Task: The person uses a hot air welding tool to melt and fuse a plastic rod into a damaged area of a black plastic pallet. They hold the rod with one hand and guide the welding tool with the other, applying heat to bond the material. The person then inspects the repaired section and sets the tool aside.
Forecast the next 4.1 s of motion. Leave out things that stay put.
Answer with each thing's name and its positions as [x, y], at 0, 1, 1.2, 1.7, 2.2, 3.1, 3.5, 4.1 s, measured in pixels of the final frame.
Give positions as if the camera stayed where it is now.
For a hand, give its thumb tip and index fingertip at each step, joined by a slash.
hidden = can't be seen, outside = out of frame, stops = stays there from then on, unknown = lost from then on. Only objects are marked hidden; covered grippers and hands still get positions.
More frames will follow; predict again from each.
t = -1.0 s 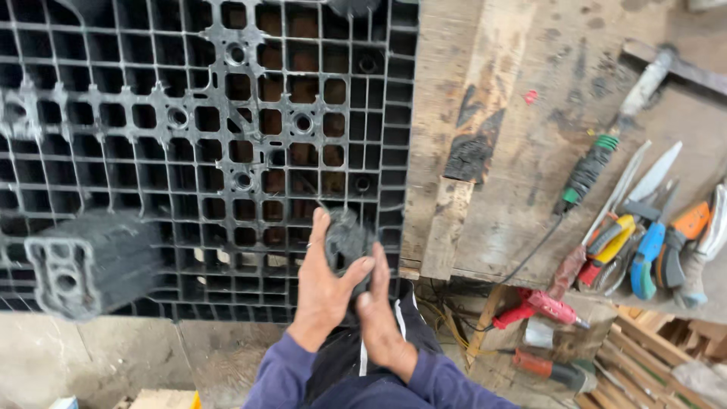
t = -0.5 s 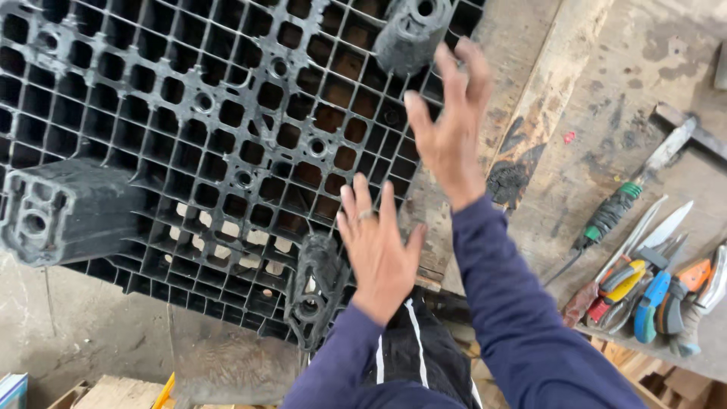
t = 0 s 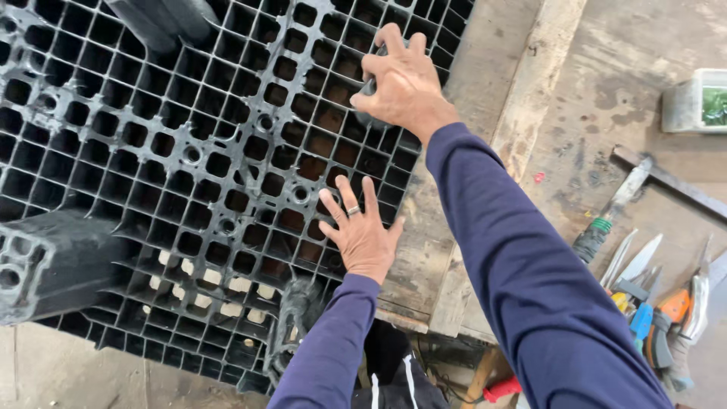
black plastic pallet: [199, 142] [242, 130] [207, 158] [187, 129] [252, 65] [211, 77] [279, 96] [361, 84]
left hand: [403, 216]/[366, 175] [376, 258]/[347, 245] [362, 266]/[335, 249] [336, 275]/[313, 252] [291, 273]/[278, 245] [326, 262]/[311, 215] [321, 277]/[316, 246] [328, 304]/[328, 271]
right hand: [358, 99]/[372, 77] [369, 162]/[383, 144] [354, 166]/[366, 145] [338, 172]/[348, 151] [337, 179]/[351, 163] [336, 155]/[343, 157] [374, 198]/[376, 188] [397, 244]/[396, 237]

